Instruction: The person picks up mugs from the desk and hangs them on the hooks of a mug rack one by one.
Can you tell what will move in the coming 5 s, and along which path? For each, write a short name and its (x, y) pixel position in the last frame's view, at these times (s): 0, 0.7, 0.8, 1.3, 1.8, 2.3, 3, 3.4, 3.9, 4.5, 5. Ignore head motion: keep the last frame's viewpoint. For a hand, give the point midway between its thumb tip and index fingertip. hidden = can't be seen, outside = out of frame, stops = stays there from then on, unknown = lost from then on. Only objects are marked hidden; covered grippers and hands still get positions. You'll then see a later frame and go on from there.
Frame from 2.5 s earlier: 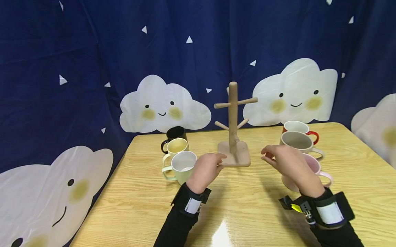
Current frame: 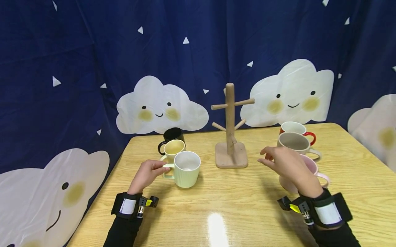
light green ribbed mug: (186, 169) (198, 169) (201, 168) (220, 166) (244, 164) (250, 164) (250, 169) (247, 166) (246, 164) stops
left hand: (171, 168) (181, 165) (185, 164) (202, 160) (222, 156) (228, 157) (229, 159) (227, 159) (226, 157) (226, 156) (227, 153)
right hand: (262, 158) (263, 158) (263, 158) (263, 158) (264, 157) (267, 157) (270, 153) (269, 135) (257, 145) (250, 148) (247, 148)

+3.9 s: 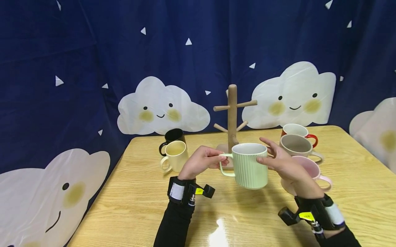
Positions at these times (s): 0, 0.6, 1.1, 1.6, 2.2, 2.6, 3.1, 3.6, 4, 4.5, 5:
light green ribbed mug: (249, 166) (250, 165) (250, 164) (262, 155) (259, 153) (255, 155) (251, 155) (246, 155) stops
left hand: (228, 158) (228, 157) (229, 155) (214, 144) (209, 143) (209, 143) (210, 143) (210, 144) (211, 144) (211, 144) (206, 143)
right hand: (260, 146) (253, 149) (250, 150) (263, 142) (264, 141) (261, 143) (258, 144) (253, 148) (255, 149) (258, 147) (274, 132)

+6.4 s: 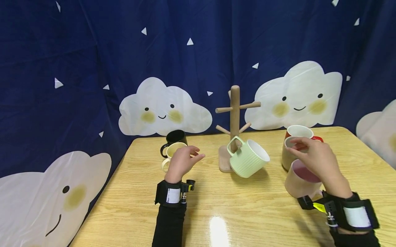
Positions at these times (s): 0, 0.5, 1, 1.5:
right hand: (290, 147) (282, 132) (245, 87) (233, 90)

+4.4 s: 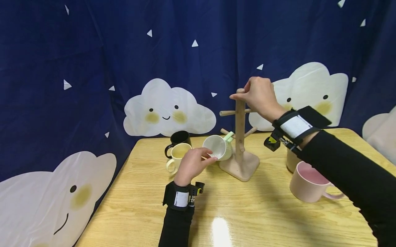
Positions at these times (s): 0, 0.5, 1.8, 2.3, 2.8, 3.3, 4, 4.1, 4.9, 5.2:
pale yellow mug: (179, 154) (179, 154) (179, 154) (179, 154) (179, 154) (187, 157) (192, 155) (192, 155) (207, 157) (217, 157)
left hand: (216, 156) (215, 156) (209, 155) (182, 148) (173, 165) (174, 165) (174, 158) (173, 158) (183, 157) (192, 156)
right hand: (240, 94) (280, 107) (278, 155) (278, 157) (275, 157) stops

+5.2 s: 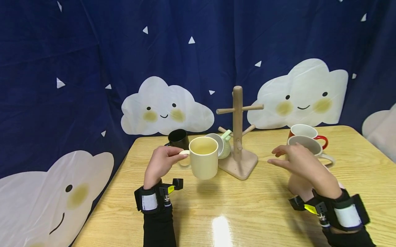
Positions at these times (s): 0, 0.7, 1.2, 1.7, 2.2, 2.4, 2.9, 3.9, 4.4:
pale yellow mug: (204, 158) (220, 160) (228, 161) (245, 163) (252, 170) (253, 174) (248, 169) (248, 166) (264, 154)
left hand: (189, 155) (205, 155) (214, 155) (227, 157) (233, 162) (233, 164) (229, 160) (230, 155) (210, 147)
right hand: (271, 157) (272, 158) (272, 159) (273, 158) (273, 157) (274, 155) (263, 145) (246, 156) (261, 144)

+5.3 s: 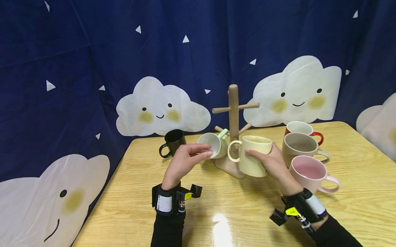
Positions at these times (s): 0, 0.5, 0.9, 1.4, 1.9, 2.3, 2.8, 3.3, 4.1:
pale yellow mug: (255, 156) (253, 155) (250, 156) (243, 158) (239, 159) stops
left hand: (213, 151) (213, 151) (214, 151) (214, 152) (213, 152) (213, 152) (206, 149) (198, 147) (200, 155)
right hand: (255, 146) (253, 145) (251, 149) (251, 154) (249, 157) (252, 154) (275, 134) (290, 128) (274, 152)

